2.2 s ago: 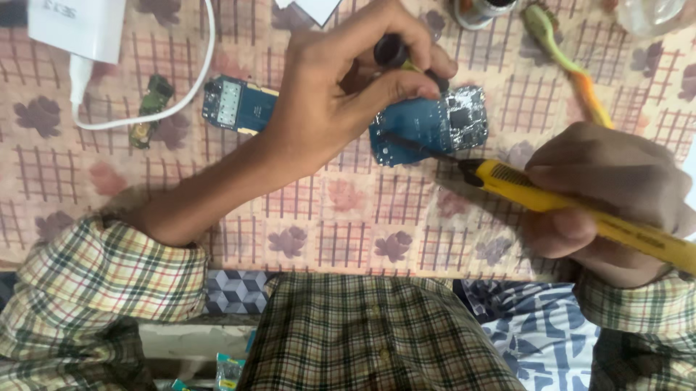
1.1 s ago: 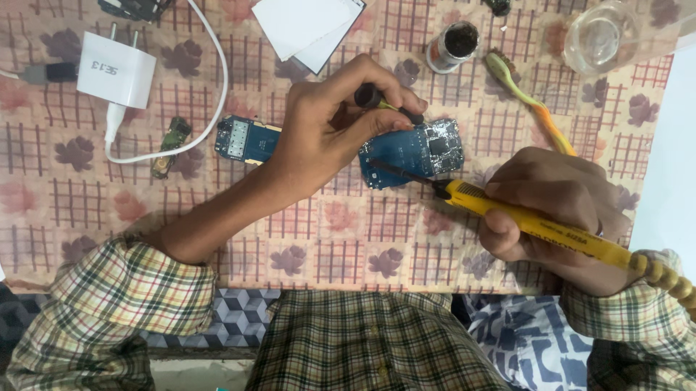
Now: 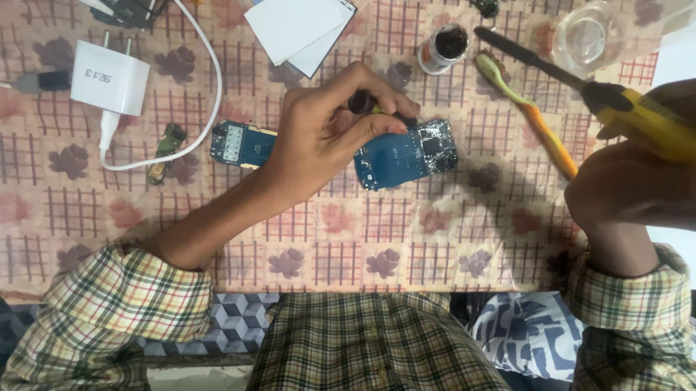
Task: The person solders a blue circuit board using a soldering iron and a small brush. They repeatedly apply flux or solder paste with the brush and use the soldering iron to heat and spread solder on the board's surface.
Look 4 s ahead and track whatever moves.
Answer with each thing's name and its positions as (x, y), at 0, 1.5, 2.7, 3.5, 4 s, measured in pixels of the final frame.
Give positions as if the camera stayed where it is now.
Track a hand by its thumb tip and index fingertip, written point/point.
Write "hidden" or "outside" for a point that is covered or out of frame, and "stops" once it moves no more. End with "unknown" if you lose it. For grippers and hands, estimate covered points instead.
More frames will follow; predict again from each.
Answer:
yellow soldering iron: (631, 111) (625, 121) (608, 159) (592, 167) (595, 171)
left hand: (393, 118)/(389, 112) (339, 192)/(354, 198) (299, 252)/(301, 245) (282, 263)/(286, 257) (280, 264)/(285, 258)
right hand: (616, 129)/(612, 119) (623, 124)/(624, 108) (691, 137)/(614, 140) (673, 147)/(608, 145) (643, 132)/(605, 146)

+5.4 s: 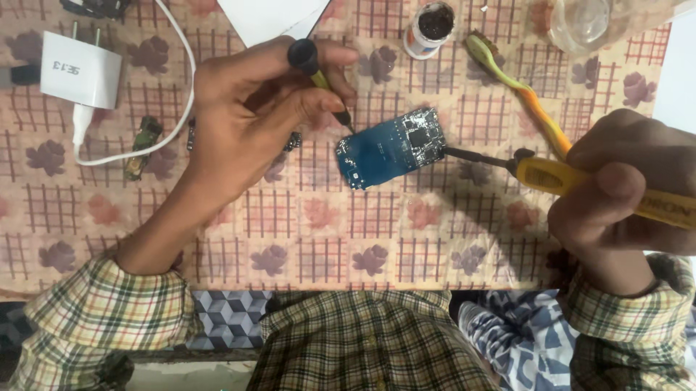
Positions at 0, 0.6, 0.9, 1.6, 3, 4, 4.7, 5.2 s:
yellow soldering iron: (576, 182) (574, 186) (575, 189) (577, 187) (593, 200) (605, 179) (604, 168) (599, 173)
black and green screwdriver: (321, 83) (323, 92) (325, 94) (342, 127) (354, 147) stops
wide blue circuit board: (390, 148) (392, 147) (392, 147) (393, 148) (397, 168) stops
left hand: (331, 82)/(342, 54) (332, 102)/(340, 73) (335, 105)/(339, 69) (367, 150)/(342, 121) (366, 160)/(350, 139) (367, 164)/(352, 135) (364, 159)/(354, 128) (369, 165)/(357, 133)
right hand: (623, 166)/(599, 157) (625, 175)/(601, 168) (627, 177)/(603, 170) (621, 170)/(601, 170) (620, 164)/(609, 193) (667, 148)/(656, 162) (665, 151)/(671, 149) (667, 148)/(665, 155)

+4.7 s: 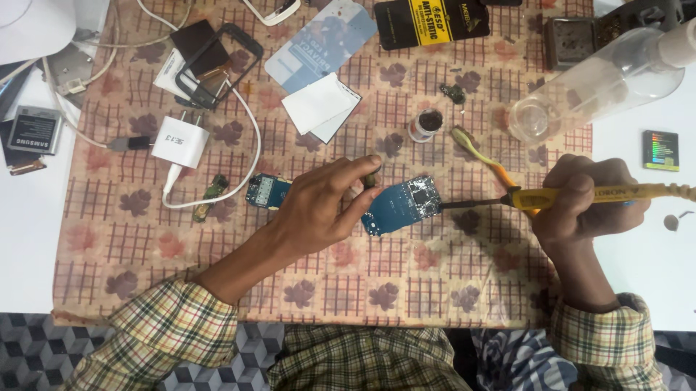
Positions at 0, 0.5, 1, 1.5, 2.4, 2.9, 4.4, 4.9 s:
black and green screwdriver: (369, 181) (371, 181) (371, 180) (372, 184) (369, 177) (364, 175) (372, 172) (384, 175)
left hand: (376, 194)/(372, 160) (380, 196)/(374, 161) (373, 194)/(375, 164) (364, 185)/(375, 165) (364, 187)/(365, 163) (362, 186)/(357, 162) (370, 186)/(377, 159) (364, 187)/(381, 177)
right hand: (581, 178)/(589, 182) (581, 176)/(587, 186) (578, 183)/(592, 180) (575, 179)/(586, 182) (574, 180)/(580, 183) (574, 177)/(573, 185) (569, 170)/(569, 178) (572, 170)/(564, 169)

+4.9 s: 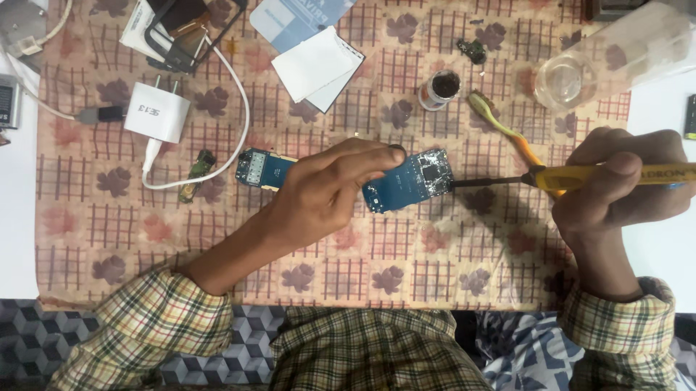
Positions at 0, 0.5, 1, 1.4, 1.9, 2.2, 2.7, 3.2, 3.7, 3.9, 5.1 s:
black and green screwdriver: (391, 155) (383, 156) (374, 157) (334, 119) (342, 126) (343, 125) (361, 142) (368, 147) (373, 154) (354, 140) (373, 133)
left hand: (367, 168)/(389, 160) (373, 175)/(390, 163) (363, 155)/(372, 138) (334, 129)/(306, 95) (347, 138)/(322, 106) (349, 140)/(325, 102) (360, 156)/(355, 130) (365, 158)/(366, 135) (370, 165)/(370, 147) (357, 149)/(351, 122) (355, 146)/(372, 118)
right hand: (624, 153)/(609, 148) (626, 147)/(607, 145) (628, 144)/(603, 143) (627, 145)/(603, 149) (625, 155)/(601, 146) (623, 158)/(595, 152) (627, 156)/(600, 151) (629, 156)/(601, 157) (634, 158)/(598, 155) (623, 155)/(610, 154) (616, 154)/(585, 157)

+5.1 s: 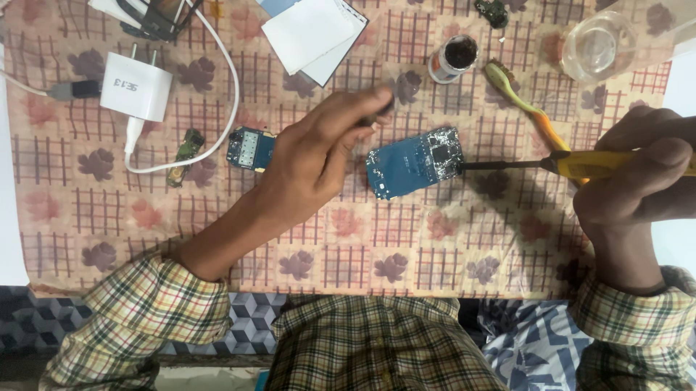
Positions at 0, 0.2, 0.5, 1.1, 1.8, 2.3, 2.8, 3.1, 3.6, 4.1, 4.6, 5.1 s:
black and green screwdriver: (375, 113) (368, 101) (358, 89) (367, 40) (332, 92) (309, 132) (306, 145) hidden hidden hidden (315, 150) (334, 148)
left hand: (356, 126)/(374, 98) (366, 129)/(370, 78) (358, 128)/(345, 61) (336, 91)/(351, 70) (301, 68)/(306, 63) (289, 82)/(311, 105) (320, 101)/(344, 99) (345, 127)/(359, 124) (354, 141)/(371, 136) (358, 146)/(371, 143) (363, 151)/(368, 144) (329, 112)/(354, 130)

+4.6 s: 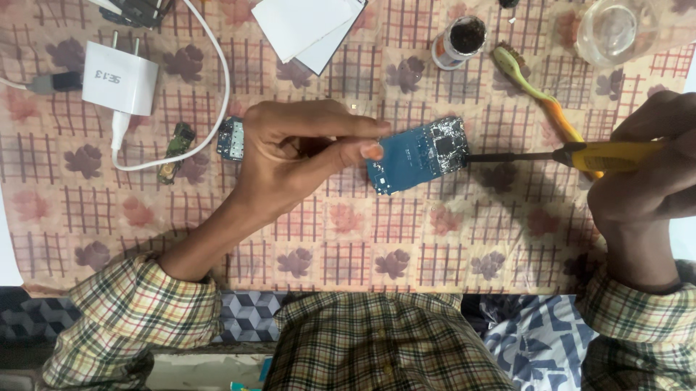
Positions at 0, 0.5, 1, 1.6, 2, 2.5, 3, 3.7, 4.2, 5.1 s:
black and green screwdriver: (310, 146) (331, 143) (329, 90) (328, 90) (347, 109) (348, 110) (349, 109) (353, 119) (344, 107) (350, 114)
left hand: (362, 145)/(368, 138) (324, 104)/(352, 122) (337, 99)/(357, 50) (333, 89)/(335, 63) (329, 95)/(336, 83) (334, 99)/(341, 78) (333, 99)/(343, 80) (343, 113)/(350, 89) (338, 100)/(337, 71) (343, 108)/(348, 81)
right hand: (689, 124)/(632, 132) (683, 131)/(637, 126) (688, 134)/(635, 138) (688, 141)/(636, 137) (686, 134)/(636, 131) (676, 132)/(634, 129) (679, 131)/(632, 128) (669, 144)/(636, 133) (671, 133)/(632, 139) (670, 137)/(624, 130)

